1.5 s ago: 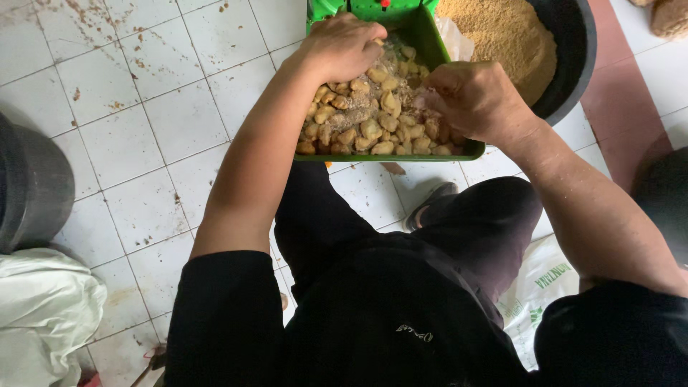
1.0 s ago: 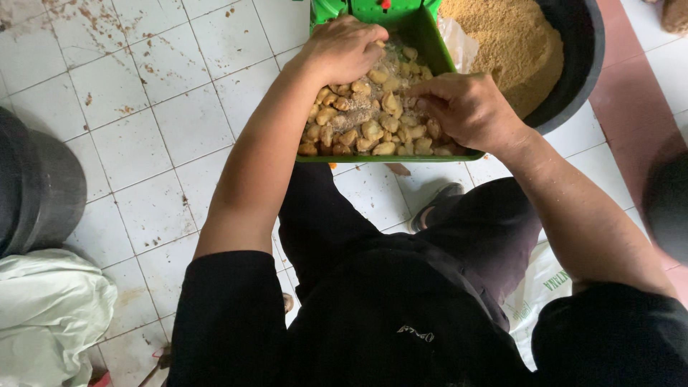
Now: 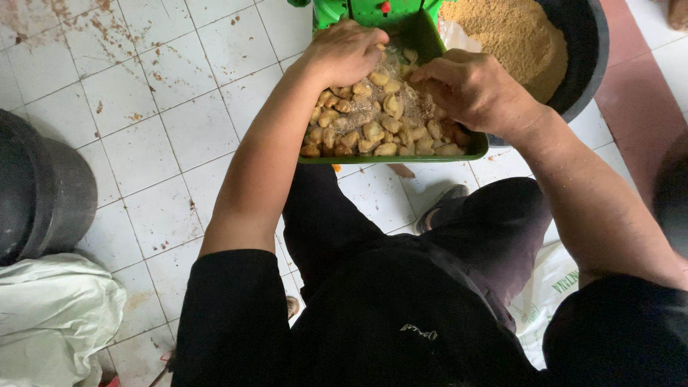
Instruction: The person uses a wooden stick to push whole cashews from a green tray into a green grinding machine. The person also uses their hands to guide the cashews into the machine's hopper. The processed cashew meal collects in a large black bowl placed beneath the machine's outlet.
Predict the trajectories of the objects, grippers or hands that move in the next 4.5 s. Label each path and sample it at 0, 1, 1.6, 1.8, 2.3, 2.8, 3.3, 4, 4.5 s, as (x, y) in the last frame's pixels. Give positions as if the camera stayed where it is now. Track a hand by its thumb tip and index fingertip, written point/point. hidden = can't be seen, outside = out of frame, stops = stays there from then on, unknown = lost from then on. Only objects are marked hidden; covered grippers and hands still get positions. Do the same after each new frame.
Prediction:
right hand: (421, 86)/(421, 79) (421, 58)/(424, 55) (410, 45)/(409, 52) (406, 55)/(406, 59) outside outside unknown

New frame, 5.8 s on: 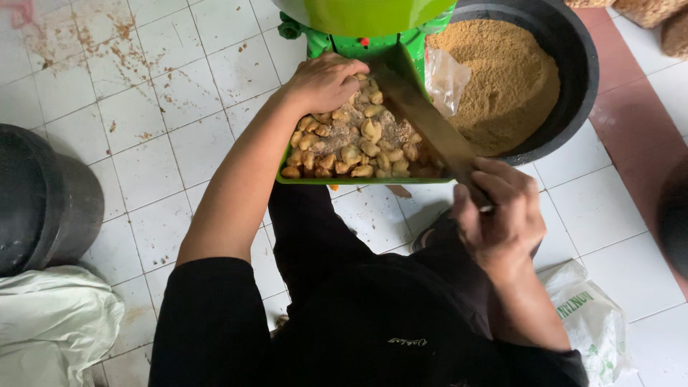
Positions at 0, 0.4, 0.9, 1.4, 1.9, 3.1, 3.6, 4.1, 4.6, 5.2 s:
flat wooden stick: (432, 129) (438, 138) (420, 127) (433, 124) (429, 120) (418, 112) (431, 134) (413, 117) (425, 127) (465, 144)
right hand: (458, 179)/(485, 171) (467, 182)/(495, 173) (439, 179)/(461, 170) (455, 169)/(482, 164) (442, 155)/(469, 148) (441, 159)/(468, 156) (445, 161)/(474, 161) (446, 165)/(473, 163) (438, 164)/(463, 162) (497, 183)/(536, 178)

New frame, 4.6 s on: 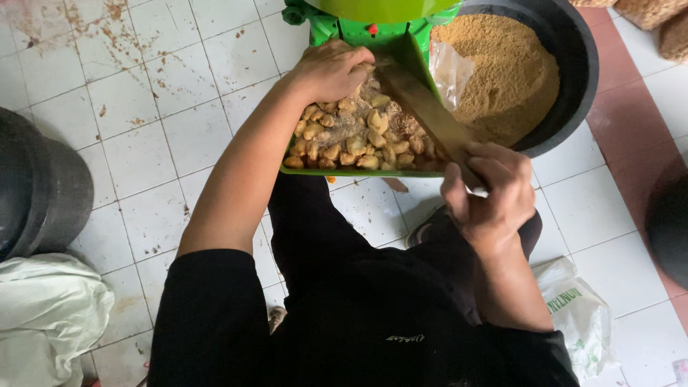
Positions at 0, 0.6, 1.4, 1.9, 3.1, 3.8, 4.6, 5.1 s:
flat wooden stick: (434, 120) (477, 138) (420, 114) (417, 107) (420, 112) (434, 132) (412, 110) (411, 104)
right hand: (445, 159)/(472, 157) (508, 179)/(548, 174) (449, 164)/(470, 163) (437, 163)/(458, 157) (445, 164)/(468, 157) (448, 173)/(474, 176) (432, 163)/(455, 158) (426, 158)/(448, 151)

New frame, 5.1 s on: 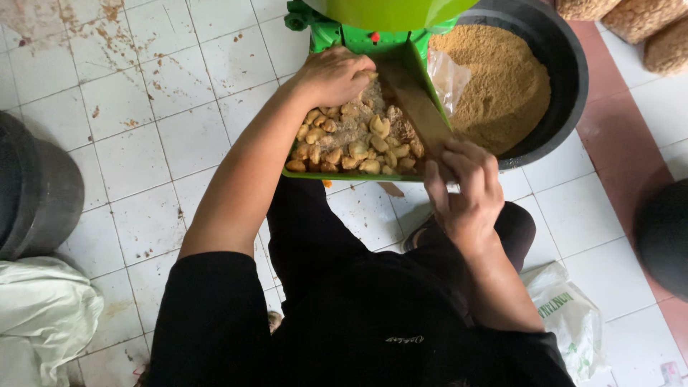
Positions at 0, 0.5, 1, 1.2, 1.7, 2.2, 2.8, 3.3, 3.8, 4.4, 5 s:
flat wooden stick: (416, 111) (526, 146) (488, 135) (467, 135) (435, 126) (425, 121) (436, 118) (434, 122) (457, 137) (439, 120) (432, 110)
right hand: (429, 164)/(452, 158) (579, 195)/(612, 188) (524, 156)/(564, 144) (493, 162)/(526, 153) (457, 169)/(481, 165) (449, 171)/(473, 170) (465, 155)/(488, 152) (451, 158)/(478, 156) (471, 172)/(505, 175) (445, 145)/(473, 142) (441, 142)/(473, 137)

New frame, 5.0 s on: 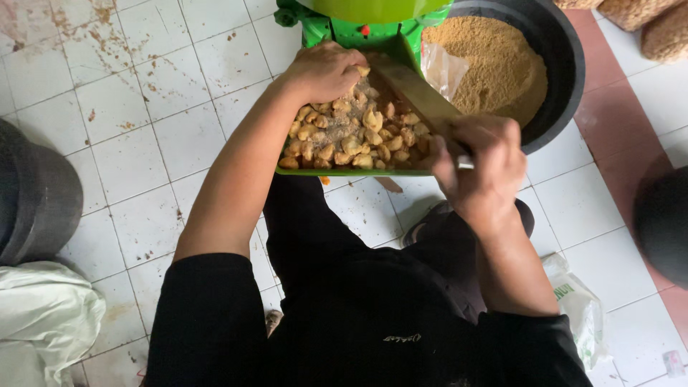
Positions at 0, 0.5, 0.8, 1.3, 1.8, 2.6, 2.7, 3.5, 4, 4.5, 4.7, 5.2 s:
flat wooden stick: (424, 102) (429, 109) (451, 129) (417, 106) (426, 114) (423, 118) (420, 111) (427, 109) (427, 119) (419, 106) (438, 123) (414, 111)
right hand: (434, 135)/(466, 128) (438, 140)/(470, 137) (462, 156)/(501, 156) (440, 152)/(470, 153) (437, 146)/(466, 147) (440, 158)/(467, 158) (440, 156)/(465, 154) (446, 150)/(472, 151) (434, 156)/(456, 152) (435, 155)/(456, 150) (451, 160)/(476, 160) (425, 159)/(444, 150)

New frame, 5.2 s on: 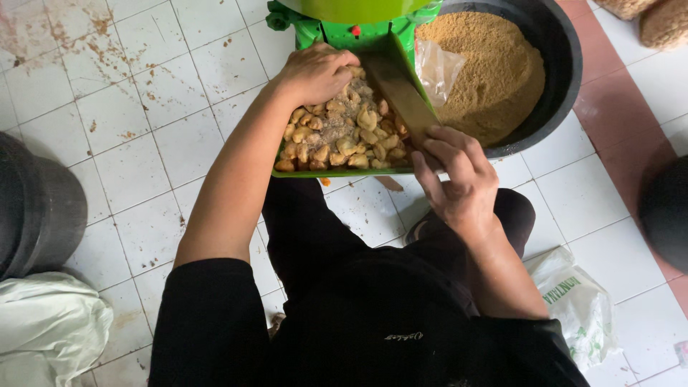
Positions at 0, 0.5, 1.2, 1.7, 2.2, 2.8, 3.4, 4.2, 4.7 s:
flat wooden stick: (404, 103) (478, 140) (409, 108) (399, 102) (425, 125) (408, 118) (454, 133) (447, 110) (442, 116)
right hand: (418, 152)/(435, 141) (509, 169)/(540, 161) (432, 158)/(451, 150) (417, 155)/(433, 146) (444, 167)/(464, 166) (418, 161)/(437, 156) (489, 175)/(518, 176) (484, 129)/(509, 125) (479, 143)/(506, 144)

